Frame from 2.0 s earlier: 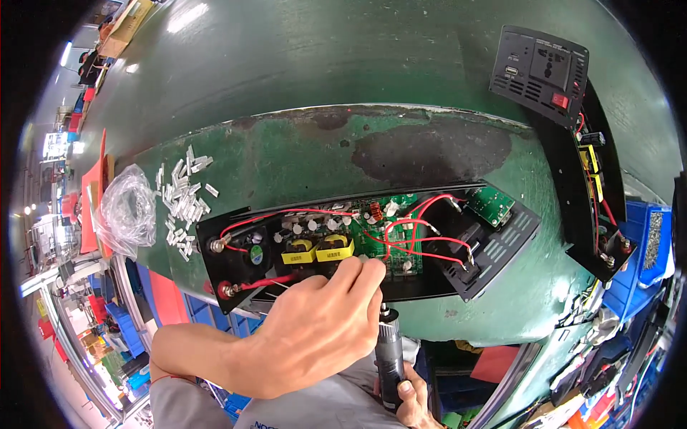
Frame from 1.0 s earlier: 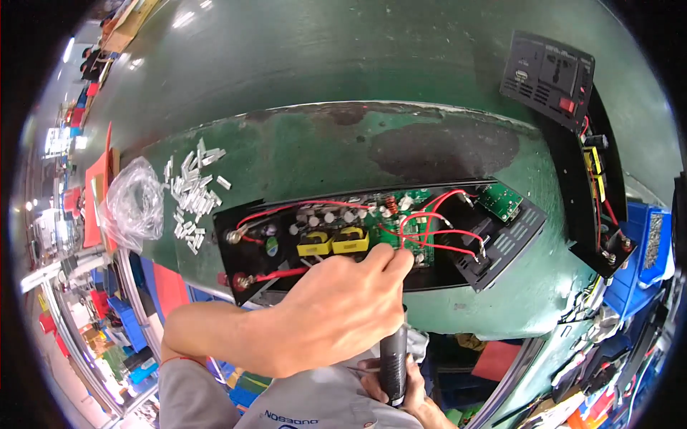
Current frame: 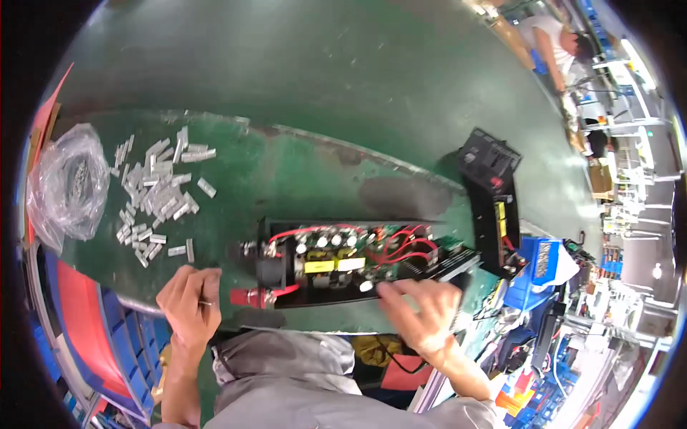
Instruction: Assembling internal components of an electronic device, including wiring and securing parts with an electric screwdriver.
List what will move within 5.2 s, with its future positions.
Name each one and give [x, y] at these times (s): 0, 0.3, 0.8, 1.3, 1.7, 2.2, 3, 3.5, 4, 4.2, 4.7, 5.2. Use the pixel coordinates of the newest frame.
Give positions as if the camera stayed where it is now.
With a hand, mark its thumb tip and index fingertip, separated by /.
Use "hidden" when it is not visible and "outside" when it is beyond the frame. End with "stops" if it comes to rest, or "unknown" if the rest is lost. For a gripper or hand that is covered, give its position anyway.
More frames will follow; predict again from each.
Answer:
open black inverter chassis with circuit board: [354, 263] [395, 251] [545, 139] [518, 128] [577, 132] [577, 132] [577, 132] [577, 132] hidden hidden hidden hidden
open black inverter chassis with circuit board: [494, 212] [494, 212] [494, 212] [494, 212] [494, 212] [497, 201] [406, 226] [369, 266] [365, 269] [365, 269] [354, 276] [352, 278]
black electric screwdriver: [446, 318] [446, 314] [447, 308] [447, 308] [447, 308] [447, 308] [447, 308] [447, 308] [466, 294] [471, 287] [466, 292] [466, 292]
metal tweezers: [206, 305] [211, 291] hidden hidden hidden hidden hidden hidden hidden hidden hidden hidden
left hand: [202, 274]/[207, 276] [208, 271]/[209, 277] [209, 266]/[205, 274] [204, 278]/[198, 279] [198, 274]/[191, 285] [216, 266]/[210, 274] [334, 284]/[312, 230] [299, 233]/[262, 177] [254, 275]/[227, 237] [306, 332]/[313, 321] [330, 334]/[357, 303] [332, 336]/[352, 309]
right hand: [387, 301]/[382, 287] [418, 295]/[409, 280] [529, 156]/[537, 156] [515, 140]/[523, 145] [544, 137]/[546, 141] [477, 230]/[493, 222] [411, 272]/[421, 263] [397, 305]/[389, 296] [449, 312]/[474, 298] [462, 308]/[481, 294] [428, 325]/[436, 318] [432, 324]/[466, 317]

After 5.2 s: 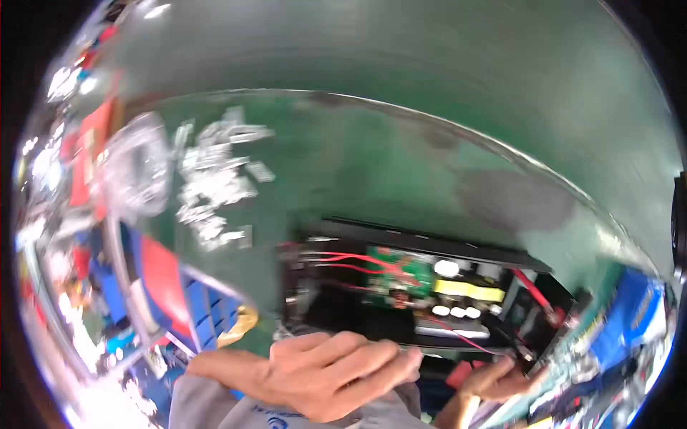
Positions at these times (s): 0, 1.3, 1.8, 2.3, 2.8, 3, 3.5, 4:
open black inverter chassis with circuit board: [429, 295] [445, 289] stops
black electric screwdriver: [571, 316] [571, 316] [571, 316] [571, 316] [571, 316] [571, 316] [571, 316] [482, 364]
metal tweezers: hidden hidden [392, 347] [413, 329] [397, 332] [398, 332] [379, 335] [403, 336]
left hand: [377, 363]/[405, 346] [364, 386]/[366, 376] [415, 361]/[421, 337] [415, 351]/[423, 332] [412, 345]/[410, 331] [411, 345]/[407, 331] [400, 327]/[403, 334] [415, 327]/[423, 337]
right hand: [506, 361]/[543, 364] [376, 377]/[388, 373] [450, 352]/[452, 344] [453, 355]/[457, 345] [438, 352]/[446, 343] [435, 351]/[445, 342] [525, 358]/[551, 359] [441, 377]/[467, 366]

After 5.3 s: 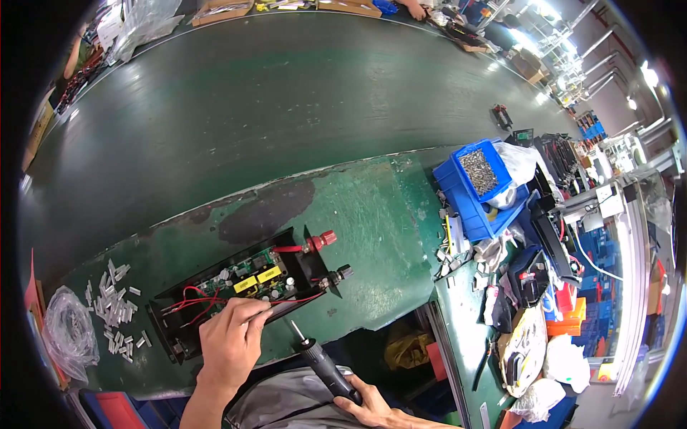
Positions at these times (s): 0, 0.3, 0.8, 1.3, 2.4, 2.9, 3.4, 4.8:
open black inverter chassis with circuit board: [243, 290] [239, 296] [243, 291] [244, 294] [244, 298] [245, 298] [249, 296] [250, 308]
black electric screwdriver: [327, 370] [326, 375] [330, 374] [333, 375] [348, 378] [348, 381] [358, 383] [342, 383]
metal tweezers: [253, 319] [250, 320] [257, 315] [260, 324] [261, 335] [261, 335] [262, 334] [216, 354]
left hand: [263, 313]/[258, 309] [258, 316]/[254, 311] [265, 314]/[259, 304] [267, 318]/[260, 304] [268, 331]/[265, 311] [270, 332]/[265, 309] [271, 325]/[265, 310] [281, 354]/[275, 313]
right hand: [330, 401]/[332, 378] [329, 402]/[331, 384] [359, 388]/[338, 388] [358, 387]/[338, 391] [378, 371]/[345, 410] [379, 377]/[338, 410] [378, 384]/[342, 418] [361, 403]/[342, 405]

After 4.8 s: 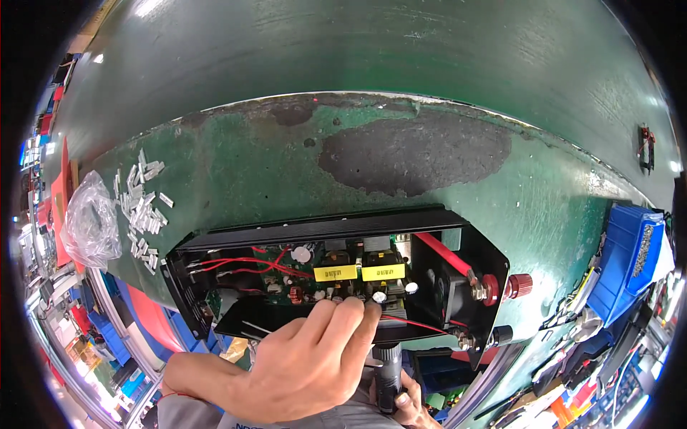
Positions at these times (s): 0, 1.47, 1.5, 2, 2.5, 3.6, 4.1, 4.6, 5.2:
black electric screwdriver: [388, 375] [432, 359] [447, 361] [562, 287] stops
left hand: [348, 351]/[368, 309] [363, 335]/[351, 318] [343, 337]/[325, 322] [145, 235]/[140, 227] [138, 231]/[133, 221] [109, 227]/[104, 218] [136, 189]/[132, 180] unknown
right hand: [390, 400]/[370, 378] [437, 370]/[410, 347] [445, 373]/[422, 345] [498, 324]/[520, 314] [492, 328]/[506, 312] [494, 340]/[510, 328] [489, 341]/[498, 340] [392, 364]/[407, 373] [330, 360]/[336, 353]

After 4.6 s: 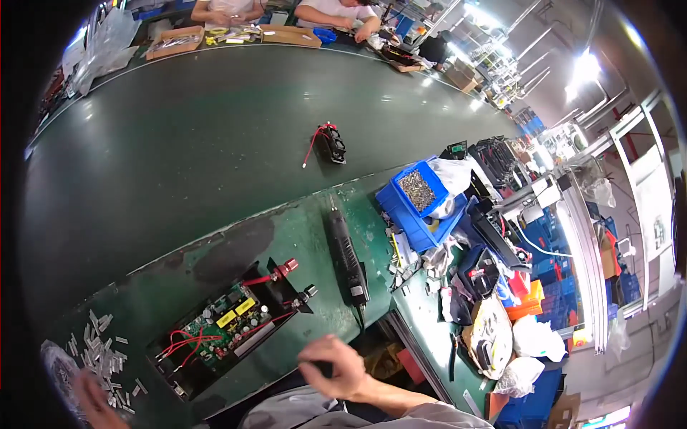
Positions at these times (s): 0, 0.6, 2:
right hand: [297, 364]/[298, 353] [258, 380]/[253, 367] [280, 349]/[272, 343]

